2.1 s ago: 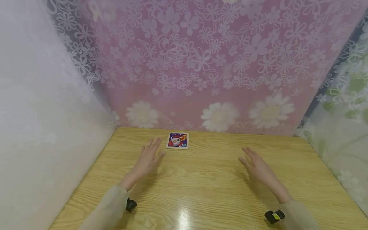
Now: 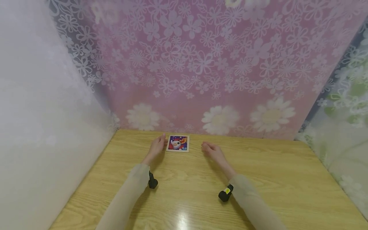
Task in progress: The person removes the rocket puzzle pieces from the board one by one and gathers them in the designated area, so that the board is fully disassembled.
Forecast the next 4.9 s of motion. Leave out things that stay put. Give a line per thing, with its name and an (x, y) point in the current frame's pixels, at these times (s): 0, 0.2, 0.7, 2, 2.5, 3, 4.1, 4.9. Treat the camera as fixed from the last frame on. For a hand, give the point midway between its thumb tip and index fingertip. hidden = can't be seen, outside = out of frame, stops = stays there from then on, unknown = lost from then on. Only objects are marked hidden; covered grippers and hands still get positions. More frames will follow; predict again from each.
square wooden puzzle board: (178, 143) (179, 143) (184, 144) (190, 148) (193, 149) (197, 151) (201, 154) (202, 158)
left hand: (170, 136) (171, 136) (176, 135) (181, 138) (183, 140) (186, 142) (190, 145) (191, 149)
right hand: (207, 143) (205, 143) (203, 142) (209, 143) (211, 145) (215, 146) (219, 150) (221, 153)

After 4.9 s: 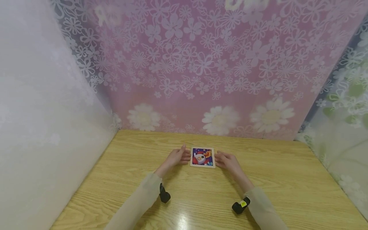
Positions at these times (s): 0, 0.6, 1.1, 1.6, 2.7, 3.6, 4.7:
square wooden puzzle board: (202, 157) (203, 159) (204, 161) (205, 163) (206, 168) (207, 171) (206, 174)
left hand: (191, 149) (193, 150) (193, 153) (193, 155) (194, 160) (194, 163) (190, 162)
right hand: (221, 152) (222, 155) (223, 157) (224, 159) (226, 163) stops

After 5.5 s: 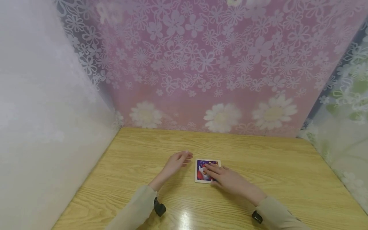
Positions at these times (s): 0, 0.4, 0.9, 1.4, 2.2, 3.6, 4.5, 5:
purple corner puzzle piece: (201, 163) (201, 163) (201, 163) (201, 163) (201, 163) (200, 162) (187, 153) (172, 150)
left hand: (194, 153) (199, 153) (204, 155) (204, 156) (206, 159) (202, 158) (188, 150) (174, 146)

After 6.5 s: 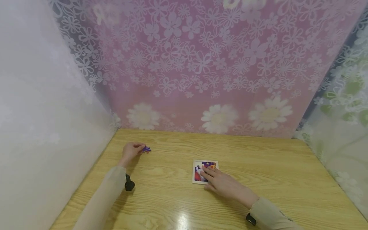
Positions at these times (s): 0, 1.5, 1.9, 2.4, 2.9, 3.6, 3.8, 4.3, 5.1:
left hand: (149, 145) (162, 143) (177, 150) (196, 154) (206, 158) (207, 158) (207, 159) (209, 160) (207, 157)

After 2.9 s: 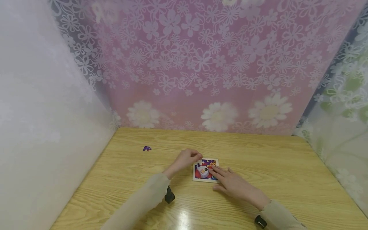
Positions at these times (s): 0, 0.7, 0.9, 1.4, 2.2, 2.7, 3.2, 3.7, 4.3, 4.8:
purple and red puzzle piece: (205, 163) (205, 162) (205, 162) (206, 161) (205, 159) (200, 157) (191, 155) (181, 152) (170, 147) (163, 145)
left hand: (206, 156) (207, 156) (207, 157) (209, 158) (207, 155) (202, 153) (193, 152) (183, 149) (172, 144) (166, 141)

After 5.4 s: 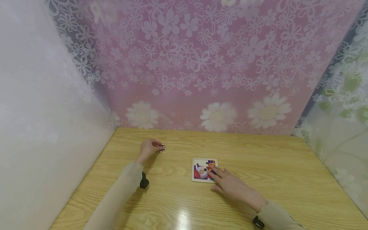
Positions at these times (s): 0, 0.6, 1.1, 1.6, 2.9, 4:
left hand: (166, 146) (166, 143) (180, 143) (198, 150) (212, 158) (214, 159)

